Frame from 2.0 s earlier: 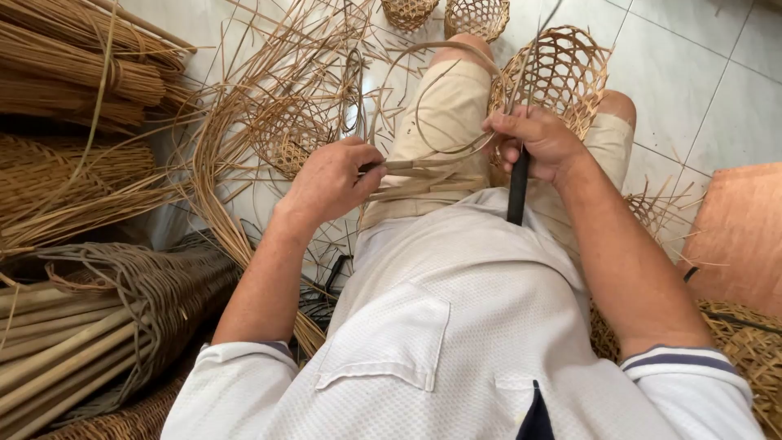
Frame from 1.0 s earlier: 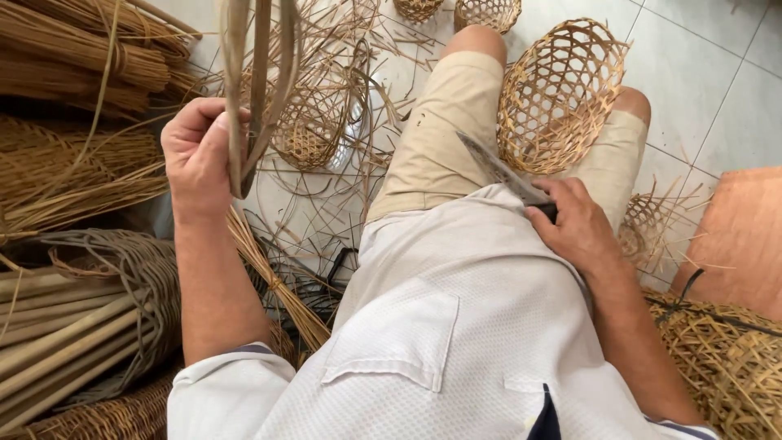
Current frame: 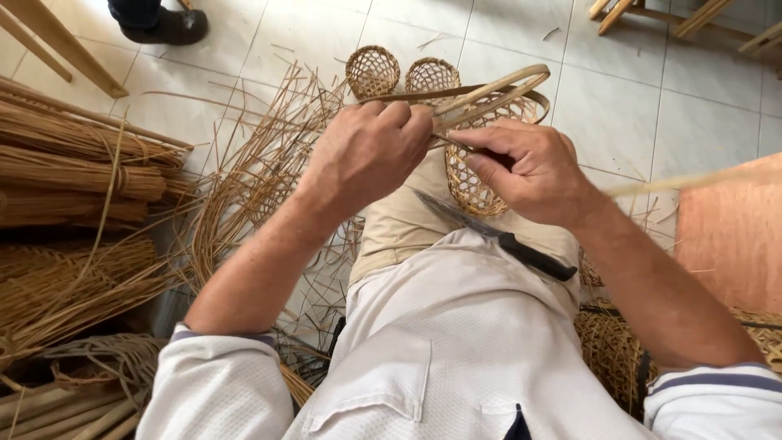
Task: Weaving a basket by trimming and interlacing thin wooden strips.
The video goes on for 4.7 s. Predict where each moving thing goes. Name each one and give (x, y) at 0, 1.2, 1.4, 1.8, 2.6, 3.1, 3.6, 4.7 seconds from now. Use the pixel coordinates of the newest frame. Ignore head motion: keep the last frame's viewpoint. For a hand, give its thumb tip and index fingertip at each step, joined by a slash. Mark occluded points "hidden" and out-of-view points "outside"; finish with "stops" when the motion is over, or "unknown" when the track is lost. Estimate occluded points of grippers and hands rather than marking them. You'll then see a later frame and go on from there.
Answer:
black-handled knife: (495, 237) (495, 237) (495, 237) (495, 237) (495, 237) (501, 243) hidden (559, 225)
coiled flat rattan strip: (477, 104) (473, 165) (503, 204) (531, 245) (428, 80) (439, 74) (330, 12) (403, 14)
left hand: (423, 135)/(411, 134) (451, 176)/(436, 175) (470, 206)/(453, 210) (493, 238)/(506, 241) (433, 119)/(441, 88) (453, 128)/(456, 91) (368, 69)/(362, 19) (386, 58)/(384, 56)
right hand: (470, 159)/(454, 137) (499, 155)/(467, 153) (512, 188)/(481, 186) (521, 207)/(505, 204) (513, 186)/(502, 172) (539, 274)/(534, 260) (669, 228)/(671, 194) (581, 302)/(572, 237)

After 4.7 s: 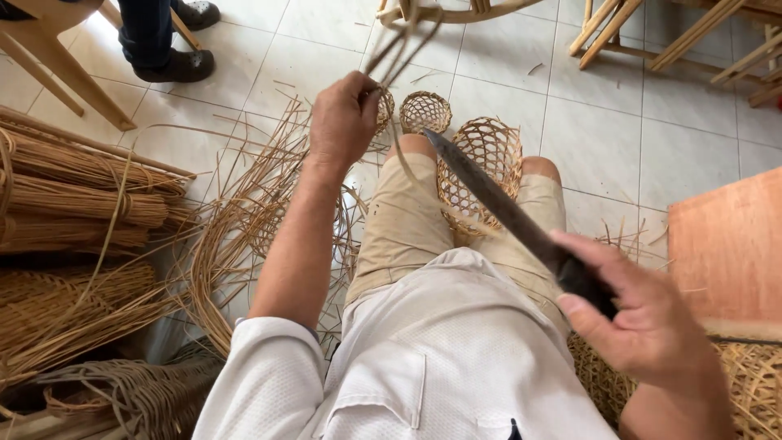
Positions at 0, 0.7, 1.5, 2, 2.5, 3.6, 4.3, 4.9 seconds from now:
black-handled knife: (532, 235) (498, 213) (491, 183) (478, 193) (503, 194) (553, 228) (488, 216) (436, 247)
coiled flat rattan strip: (393, 55) (507, 139) (520, 159) (509, 161) (529, 189) (491, 188) (523, 191) (471, 247)
long flat rattan strip: hidden hidden hidden hidden (398, 274) (294, 286) (321, 308) (272, 277)
left hand: (378, 93)/(376, 91) (470, 152)/(470, 151) (475, 217)/(482, 162) (492, 227)/(480, 239) (508, 228)/(504, 234) (456, 244)/(461, 243) (495, 275)/(475, 257) (413, 303)/(417, 306)
right hand: (562, 312)/(550, 249) (509, 243)/(505, 191) (505, 219)/(495, 173) (491, 210)/(478, 175) (520, 210)/(529, 176) (571, 252)/(581, 225) (499, 237)/(500, 194) (454, 275)/(445, 239)

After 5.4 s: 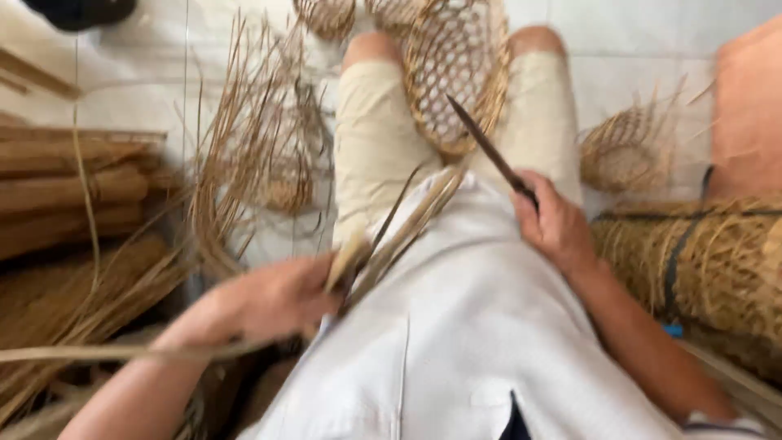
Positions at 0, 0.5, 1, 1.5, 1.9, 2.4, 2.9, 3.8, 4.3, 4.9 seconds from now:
black-handled knife: (495, 155) (532, 86) (378, 124) (376, 168) (591, 164) (441, 136) (480, 108) (363, 89) outside outside
coiled flat rattan strip: (403, 232) (476, 148) (369, 142) hidden hidden hidden hidden hidden hidden hidden
long flat rattan strip: (195, 351) (224, 284) (113, 342) (86, 314) (253, 231) (277, 255) (398, 207) (308, 113) (325, 103) (345, 92)
left hand: (330, 303)/(331, 298) (430, 222)/(435, 215) (153, 217)/(146, 155) (111, 215)/(124, 139) (277, 206)/(303, 155) (455, 188)/(476, 161) (395, 174)/(410, 161) (377, 177)/(349, 128) outside outside
right hand: (519, 200)/(519, 172) (494, 145)/(501, 114) (338, 140)/(342, 91) (406, 203)/(387, 157) (584, 212)/(596, 178) (472, 170)/(453, 142) (486, 130)/(470, 107) (377, 71)/(379, 18) unknown

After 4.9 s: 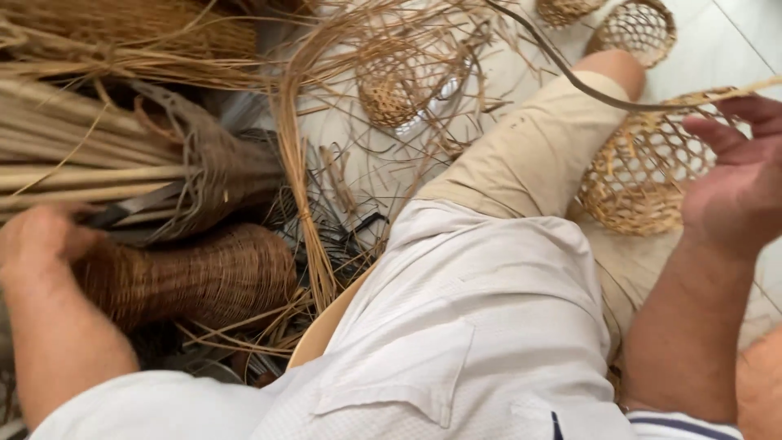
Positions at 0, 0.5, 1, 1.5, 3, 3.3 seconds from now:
long flat rattan strip: (593, 94) (638, 106) (656, 145) (535, 93) (540, 53) (639, 91)
left hand: (107, 243)/(93, 213) (171, 152)/(142, 109) (570, 165)/(600, 159) (561, 177)/(572, 167) (641, 83)/(615, 79) (539, 72)/(509, 57)
right hand: outside/(780, 81) outside (780, 228)/outside (747, 166)/outside (651, 192)/(669, 161) (700, 258)/(687, 220)

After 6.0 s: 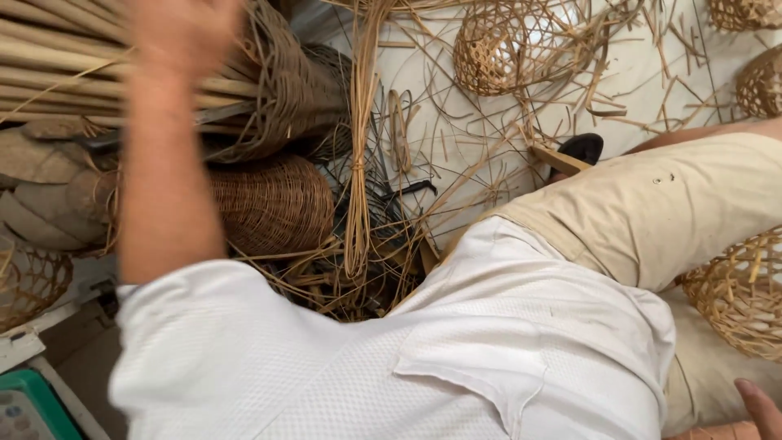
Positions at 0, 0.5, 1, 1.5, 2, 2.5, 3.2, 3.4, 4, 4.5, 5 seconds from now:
tied bundle of thin strips: (360, 122) (368, 141) (373, 116) (433, 88) (436, 97) (465, 84) (482, 64) (486, 68) (468, 82) (441, 68) (462, 62)
single thin pale strip: hidden hidden hidden hidden hidden hidden hidden hidden (559, 217) (609, 300) (611, 298)

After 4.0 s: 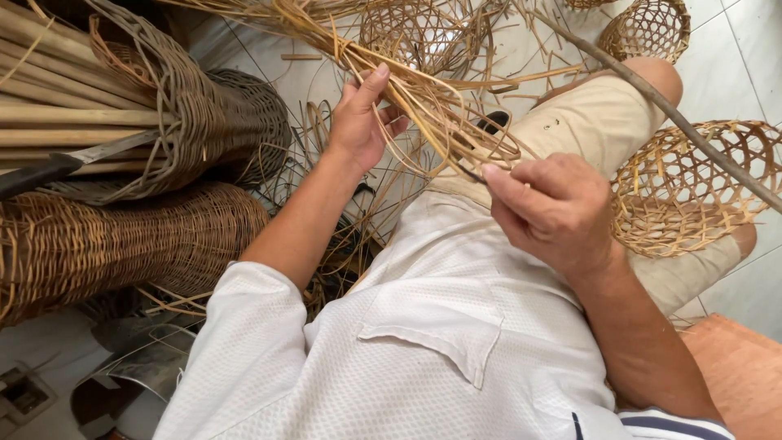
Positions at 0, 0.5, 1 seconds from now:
tied bundle of thin strips: (363, 64) (341, 62) (357, 51)
single thin pale strip: (458, 153) (521, 222) (522, 220)
left hand: (385, 69)/(375, 78) (347, 63)/(344, 66) (355, 38)/(362, 45)
right hand: (490, 179)/(484, 174) (648, 342)/(657, 325) (756, 332)/(753, 331)

